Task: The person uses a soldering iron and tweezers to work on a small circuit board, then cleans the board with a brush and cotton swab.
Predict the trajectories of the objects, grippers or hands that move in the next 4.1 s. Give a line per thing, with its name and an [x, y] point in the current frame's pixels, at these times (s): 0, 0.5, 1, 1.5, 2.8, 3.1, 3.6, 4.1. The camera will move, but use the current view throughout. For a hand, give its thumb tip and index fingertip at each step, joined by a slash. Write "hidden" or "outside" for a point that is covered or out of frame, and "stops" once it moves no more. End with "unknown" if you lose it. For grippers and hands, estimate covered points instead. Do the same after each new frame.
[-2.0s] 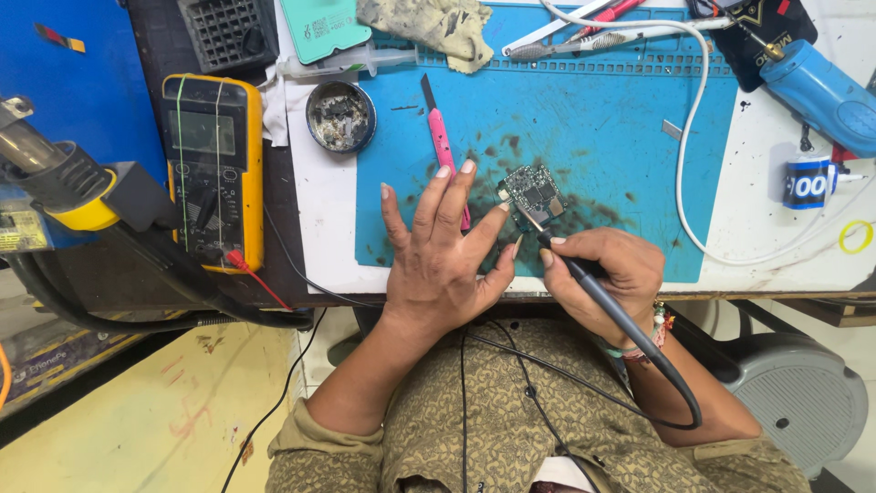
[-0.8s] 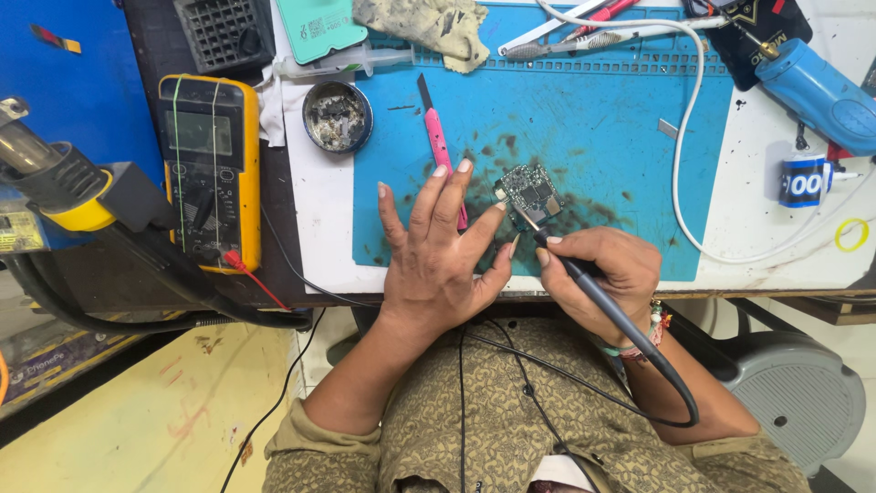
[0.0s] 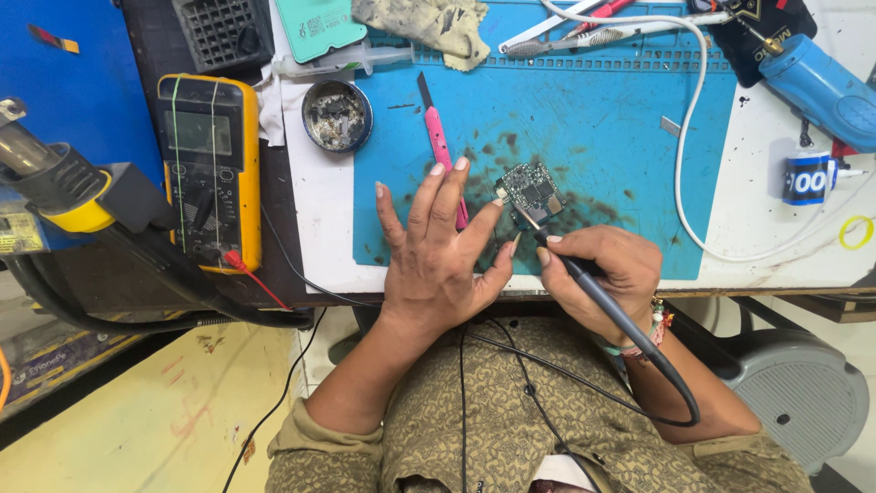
dark grey soldering iron: [586, 283] [587, 283] [587, 283] [585, 283] [587, 284] [585, 283] [600, 279] [578, 250]
left hand: [511, 246]/[495, 204] [512, 246]/[496, 206] [512, 246]/[496, 204] [511, 246]/[495, 205] [512, 246]/[499, 204] [513, 245]/[498, 204] [514, 245]/[497, 199] [500, 248]/[496, 184]
right hand: [544, 255]/[559, 243] [544, 254]/[557, 243] [544, 255]/[557, 243] [544, 256]/[556, 242] [543, 256]/[557, 245] [543, 257]/[555, 244] [559, 246]/[570, 231] [538, 229]/[565, 188]

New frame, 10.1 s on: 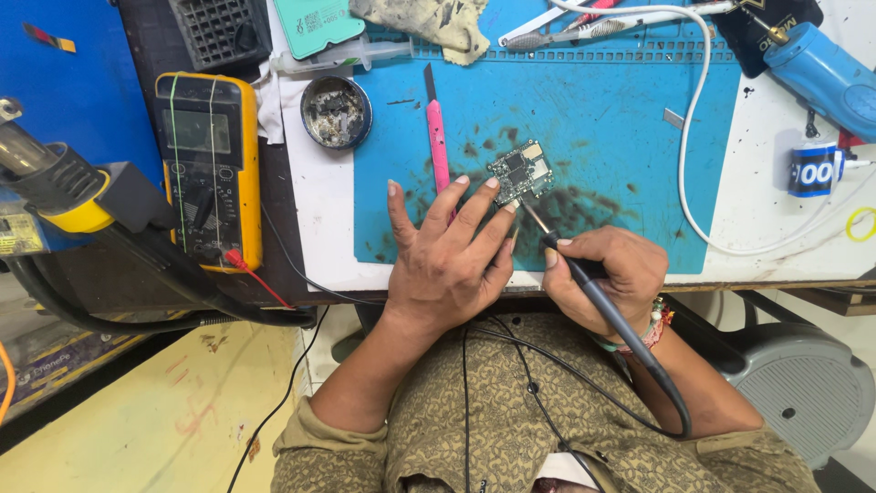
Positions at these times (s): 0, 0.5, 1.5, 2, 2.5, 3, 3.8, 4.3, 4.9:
dark grey soldering iron: [589, 286] [589, 286] [590, 287] [590, 286] [588, 286] [649, 268] hidden hidden hidden
left hand: [510, 243]/[508, 210] [510, 242]/[508, 209] [510, 243]/[508, 208] [510, 242]/[508, 209] [509, 243]/[507, 210] [507, 246]/[505, 212] [347, 343]/[340, 328] [352, 337]/[335, 328] [449, 302]/[423, 269]
right hand: [548, 251]/[566, 247] [551, 252]/[568, 247] [552, 252]/[572, 248] [550, 251]/[570, 249] [549, 250]/[567, 247] [616, 210]/[629, 202] unknown

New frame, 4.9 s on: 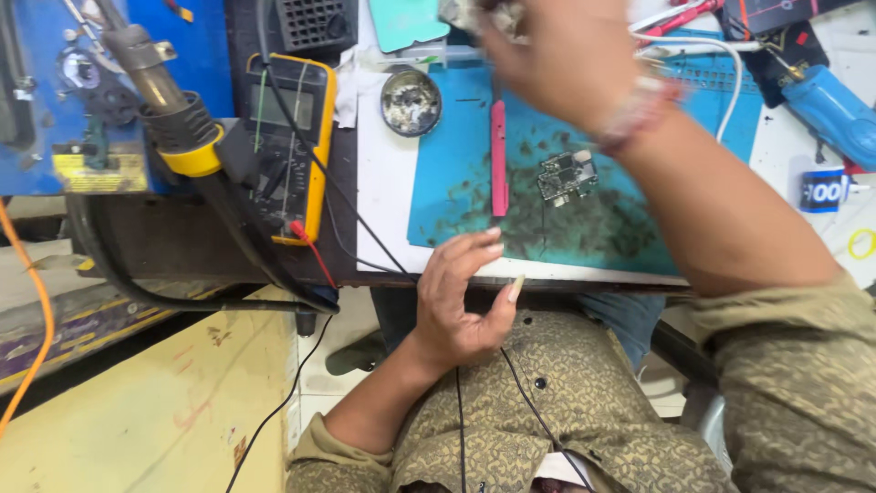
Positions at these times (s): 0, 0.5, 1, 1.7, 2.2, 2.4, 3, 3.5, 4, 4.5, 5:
small circuit board: [567, 175] [567, 175] [562, 183] [548, 173] stops
white and grey toothbrush: [671, 48] [663, 68] [695, 71] [669, 127] [655, 158] [644, 165] [633, 163] [635, 153] [648, 150] [636, 159] [648, 156]
left hand: [511, 284]/[495, 248] [560, 220]/[546, 163] [573, 221]/[564, 149] [588, 206]/[557, 136] [568, 201]/[558, 141] stops
right hand: [489, 27]/[488, 11] [673, 91]/[676, 79] [686, 86]/[687, 71] [777, 35]/[778, 17] [654, 165]/[653, 149] [643, 171]/[645, 153] [632, 171]/[664, 148] [638, 160]/[670, 141] [649, 156]/[679, 135] [647, 166]/[674, 147] [654, 164]/[687, 139]

